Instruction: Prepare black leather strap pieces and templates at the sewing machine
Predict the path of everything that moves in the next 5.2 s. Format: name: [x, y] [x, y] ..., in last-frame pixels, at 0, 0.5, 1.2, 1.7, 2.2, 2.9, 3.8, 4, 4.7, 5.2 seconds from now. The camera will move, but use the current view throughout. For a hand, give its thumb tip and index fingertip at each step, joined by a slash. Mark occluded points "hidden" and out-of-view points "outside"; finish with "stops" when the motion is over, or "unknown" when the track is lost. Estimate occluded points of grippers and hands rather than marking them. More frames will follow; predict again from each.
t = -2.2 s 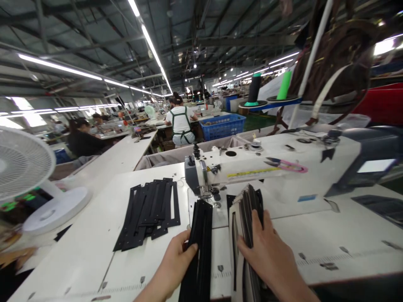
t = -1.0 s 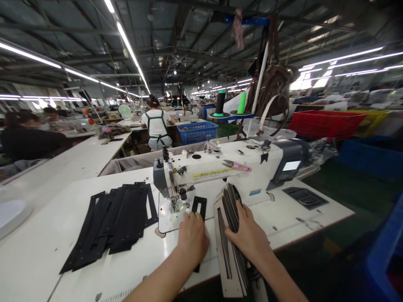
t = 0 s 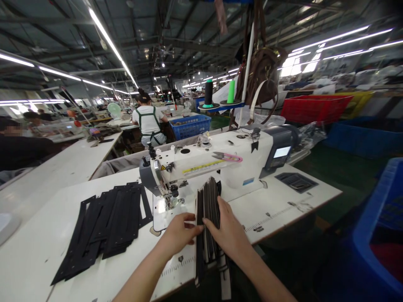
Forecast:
bunch of black slotted leather strips: [200, 235] [196, 235] [194, 236] [194, 235] [193, 235] [193, 235] [166, 251] [129, 245] [134, 207] [134, 207]
left hand: [203, 226]/[197, 219] [203, 226]/[197, 220] [200, 225]/[198, 220] [199, 225]/[197, 221] [199, 225]/[198, 221] [199, 225]/[199, 221] [162, 255]/[165, 249] [131, 226]/[132, 224] [167, 225]/[168, 214] [196, 220]/[192, 222]
right hand: [210, 218]/[219, 197] [206, 219]/[218, 197] [208, 223]/[212, 197] [208, 222]/[214, 197] [209, 222]/[214, 197] [209, 222]/[214, 197] [208, 222]/[215, 200] [208, 221]/[215, 201] [205, 220]/[214, 199] [206, 221]/[209, 202]

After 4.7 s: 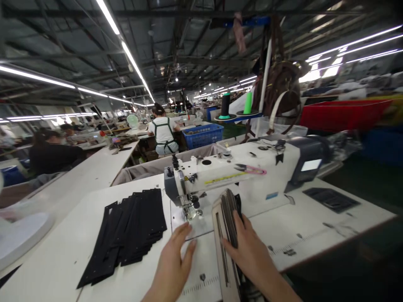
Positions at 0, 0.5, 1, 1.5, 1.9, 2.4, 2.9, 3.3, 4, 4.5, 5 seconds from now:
stack of black and beige slotted leather pieces: [227, 239] [225, 238] [221, 236] [223, 234] [223, 234] [223, 233] [225, 235] [223, 234] [220, 238] [215, 240] [216, 238]
bunch of black slotted leather strips: hidden [217, 247] [215, 244] [216, 243] [217, 242] [217, 241] [201, 255] [151, 228] [161, 208] stops
left hand: [191, 236]/[190, 223] [220, 234]/[214, 235] [219, 234]/[216, 237] [220, 234]/[218, 237] [220, 234]/[218, 237] [220, 234]/[218, 237] [203, 252]/[200, 260] [150, 218]/[150, 228] [198, 239]/[199, 232] [217, 237]/[209, 253] [215, 236]/[211, 249]
right hand: [229, 234]/[237, 212] [231, 235]/[232, 215] [229, 239]/[228, 215] [224, 239]/[221, 217] [225, 240]/[221, 217] [225, 240]/[221, 217] [229, 243]/[224, 221] [227, 243]/[224, 223] [227, 248]/[225, 222] [219, 255]/[220, 225] [227, 256]/[218, 222]

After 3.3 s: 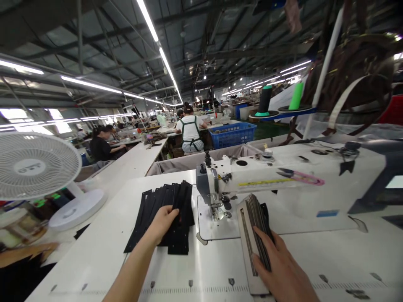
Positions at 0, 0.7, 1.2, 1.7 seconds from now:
stack of black and beige slotted leather pieces: [255, 241] [251, 244] [246, 245] [247, 243]
bunch of black slotted leather strips: [181, 217] [189, 201] stops
left hand: [180, 209]/[180, 218] [228, 239]/[228, 232] [250, 242]/[239, 256] [248, 240]/[241, 253]
right hand: [259, 251]/[256, 230] [259, 257]/[257, 229] [251, 262]/[253, 230] [260, 265]/[250, 227]

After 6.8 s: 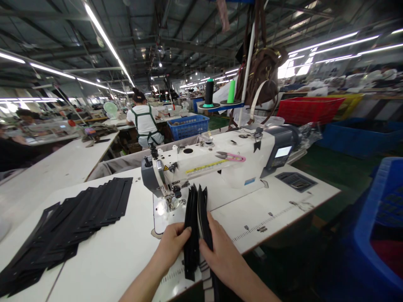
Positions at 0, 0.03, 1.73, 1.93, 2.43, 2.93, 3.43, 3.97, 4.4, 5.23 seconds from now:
stack of black and beige slotted leather pieces: [202, 226] [203, 226] [205, 220] [192, 230] [192, 238] [192, 237] [194, 238] [191, 237] [206, 230] [208, 221]
bunch of black slotted leather strips: [191, 232] [191, 232] [127, 196] [127, 196] [127, 196] [127, 196] [127, 196] [127, 196] [127, 196] hidden
bunch of black slotted leather strips: hidden hidden hidden hidden hidden [187, 233] [191, 238] [189, 237] [131, 256] [139, 193]
left hand: [194, 227]/[191, 239] [194, 228]/[190, 240] [166, 232]/[171, 226] [193, 230]/[193, 230] [194, 230]/[190, 230] [191, 230]/[192, 227] [192, 233]/[192, 229] [192, 233]/[192, 232] [129, 250]/[135, 250] [167, 229]/[171, 225]
right hand: [208, 240]/[206, 208] [208, 240]/[206, 208] [211, 239]/[199, 223] [195, 245]/[192, 219] [194, 250]/[198, 224] [195, 247]/[198, 222] [202, 243]/[190, 240] [198, 247]/[186, 239] [213, 241]/[206, 232] [210, 231]/[203, 211]

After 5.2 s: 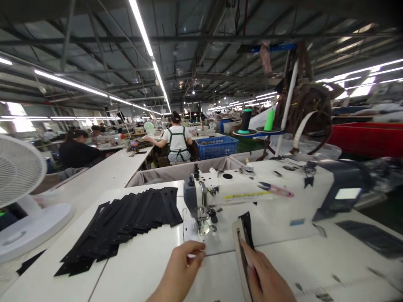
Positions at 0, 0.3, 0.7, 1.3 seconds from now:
stack of black and beige slotted leather pieces: [246, 256] [237, 274] stops
left hand: [202, 250]/[205, 248] [238, 265]/[231, 259] [239, 264]/[236, 264] [240, 264]/[237, 261]
right hand: [249, 270]/[240, 243] [239, 272]/[233, 248] [242, 275]/[236, 253] [246, 280]/[234, 252]

